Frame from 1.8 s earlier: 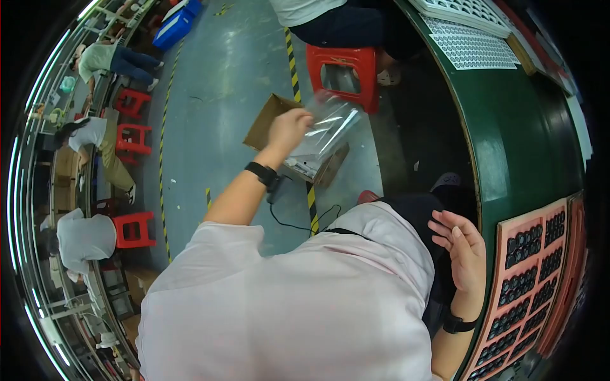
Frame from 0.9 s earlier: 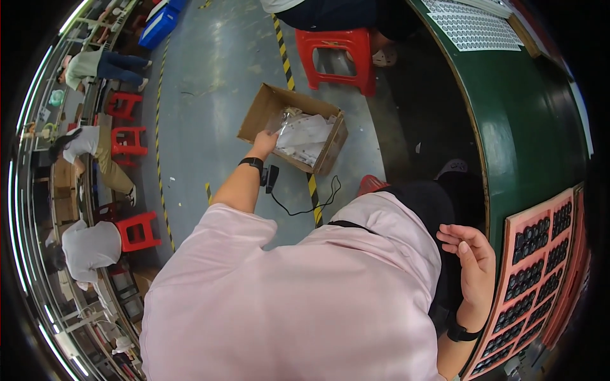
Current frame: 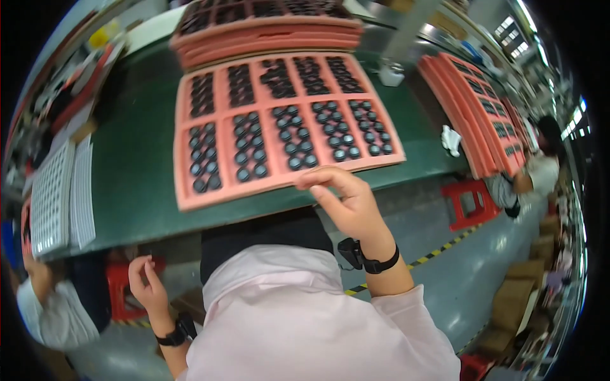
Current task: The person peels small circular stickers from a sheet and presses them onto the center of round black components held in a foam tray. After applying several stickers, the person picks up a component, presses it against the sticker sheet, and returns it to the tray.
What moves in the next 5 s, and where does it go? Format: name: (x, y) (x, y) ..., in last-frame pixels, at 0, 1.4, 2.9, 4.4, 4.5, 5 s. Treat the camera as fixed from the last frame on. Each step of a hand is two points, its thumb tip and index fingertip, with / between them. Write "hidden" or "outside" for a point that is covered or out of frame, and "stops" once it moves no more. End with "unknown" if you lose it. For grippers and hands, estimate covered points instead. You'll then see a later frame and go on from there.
clear sheet of black round stickers: hidden (425, 113) (261, 145) (282, 256) (282, 259) (298, 258)
left hand: (145, 264)/(146, 259) (177, 216)/(179, 209) (181, 151)/(191, 130) (222, 250)/(232, 224) (230, 249)/(233, 218) (255, 235)/(247, 214)
right hand: (315, 190)/(304, 182) (422, 161)/(433, 150) (307, 243)/(284, 239) (268, 241)/(249, 213) (272, 238)/(251, 212) (270, 229)/(258, 196)

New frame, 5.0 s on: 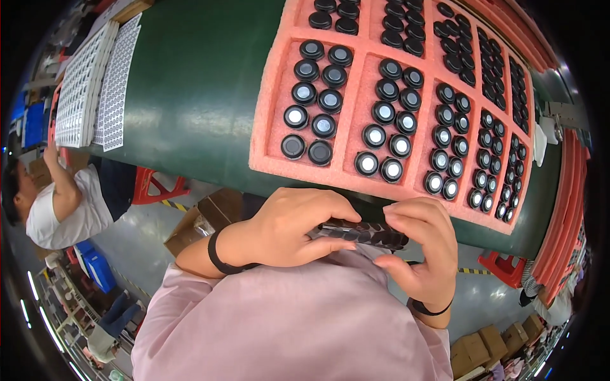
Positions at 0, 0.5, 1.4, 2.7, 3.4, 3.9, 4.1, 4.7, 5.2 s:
clear sheet of black round stickers: (360, 233) (360, 249) (365, 246) (364, 244) (363, 243) (354, 241) (352, 240) (353, 239) (370, 242)
small black round sticker: hidden hidden (351, 244) (367, 165) stops
left hand: (348, 245)/(352, 218) (351, 245)/(358, 225) (346, 255)/(341, 226) (352, 247)/(329, 217) (353, 250)/(333, 220) (359, 245)/(353, 226) (359, 241)/(354, 226) (363, 242)/(347, 223) (372, 246)/(352, 214)
right hand: (370, 255)/(384, 219) (352, 252)/(363, 241) (359, 252)/(368, 248) (381, 166)/(389, 162) (386, 193)/(393, 190) (366, 249)/(377, 236) (365, 250)/(379, 237) (367, 246)/(383, 238) (398, 215)/(414, 204)

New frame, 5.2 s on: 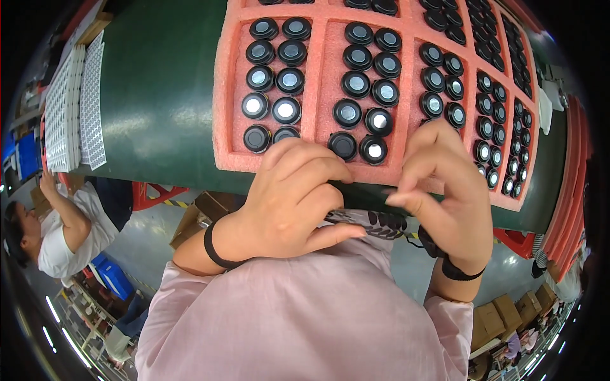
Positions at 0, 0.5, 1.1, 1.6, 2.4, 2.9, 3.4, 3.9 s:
clear sheet of black round stickers: (370, 223) (371, 224) (371, 225) (372, 228) (370, 225) (391, 228) (407, 226) (406, 226)
small black round sticker: (389, 192) (374, 150) stops
small black round sticker: hidden hidden hidden hidden hidden (436, 178) (425, 159) (422, 158)
left hand: (361, 237)/(333, 204) (363, 241)/(336, 211) (361, 238)/(337, 209) (359, 241)/(341, 212) (362, 235)/(352, 218) (374, 244)/(361, 217) (373, 236)/(374, 215) (375, 237)/(377, 216)
right hand: (385, 201)/(403, 187) (388, 150)/(398, 144) (385, 147)/(396, 143) (393, 183)/(405, 177) (380, 240)/(393, 228) (431, 191)/(444, 184) (433, 161)/(441, 159) (429, 159)/(440, 158)

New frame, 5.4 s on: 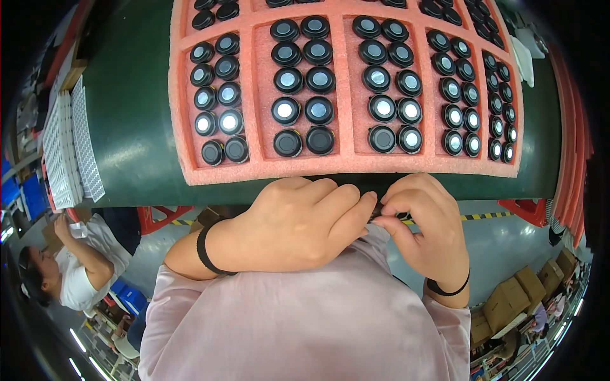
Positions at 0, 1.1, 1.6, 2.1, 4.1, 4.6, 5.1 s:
clear sheet of black round stickers: (379, 211) (389, 207) (395, 203) (402, 209) (403, 207) (402, 208) (442, 217)
small black round sticker: hidden (397, 219) (442, 145) (413, 139) stops
small black round sticker: hidden hidden hidden hidden hidden (408, 216) (464, 146)
left hand: (348, 227)/(362, 198) (358, 218)/(361, 186) (359, 214)/(351, 191) (366, 217)/(357, 195) (370, 219)/(378, 200) (371, 222)/(379, 198) (409, 218)/(411, 198)
right hand: (379, 220)/(390, 208) (403, 216)/(416, 206) (440, 148)/(451, 145) (422, 140)/(427, 137) (406, 222)/(423, 207) (408, 219)/(425, 209) (467, 153)/(474, 149)

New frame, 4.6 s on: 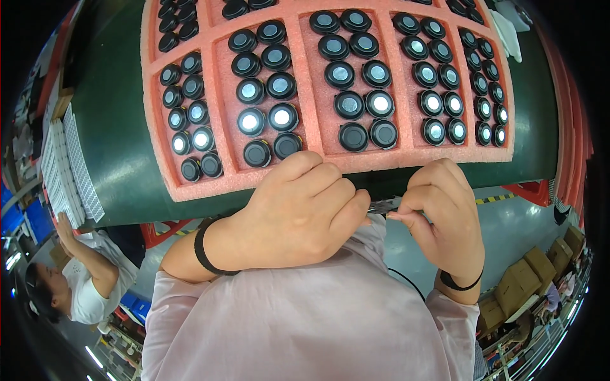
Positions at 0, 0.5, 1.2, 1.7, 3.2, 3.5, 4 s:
clear sheet of black round stickers: (383, 206) (428, 212) (438, 206) (439, 206) (437, 182) (436, 179) (457, 203)
small black round sticker: (385, 215) (443, 134) (435, 131) stops
small black round sticker: hidden hidden hidden hidden hidden (457, 189) (457, 131)
left hand: (352, 223)/(357, 198) (393, 216)/(393, 195) (402, 200)/(394, 190) (406, 201)/(398, 191) (394, 192)/(414, 170) (392, 193)/(409, 165) (429, 194)/(424, 184)
right hand: (391, 217)/(407, 205) (452, 141)/(458, 136) (443, 133)/(447, 130) (454, 130)/(463, 126) (444, 189)/(461, 181) (455, 187)/(470, 181) (465, 137)/(467, 131)

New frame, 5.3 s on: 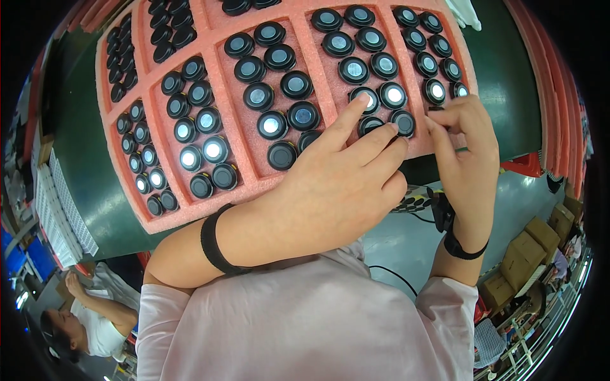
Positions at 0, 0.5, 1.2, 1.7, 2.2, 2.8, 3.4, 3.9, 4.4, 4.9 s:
clear sheet of black round stickers: (415, 199) (416, 190) (408, 183) (416, 187) (418, 189) (418, 184) (440, 196) (443, 196) (441, 197) (452, 195)
small black round sticker: hidden hidden hidden hidden hidden (437, 190) (441, 120) (440, 120) stops
left hand: (384, 194)/(377, 184) (374, 189)/(375, 170) (379, 184)/(374, 174) (369, 191)/(376, 170) (369, 200)/(379, 183) (373, 202)/(378, 182) (416, 194)/(409, 179) (417, 192)/(413, 175) (412, 191)/(407, 180) (412, 211)/(411, 189)
right hand: (434, 118)/(440, 119) (443, 187)/(445, 168) (421, 163)/(414, 133) (450, 183)/(450, 166) (429, 198)/(444, 186) (434, 187)/(451, 185) (451, 121)/(454, 122) (447, 121)/(450, 122) (444, 122)/(451, 122) (440, 203)/(454, 177)

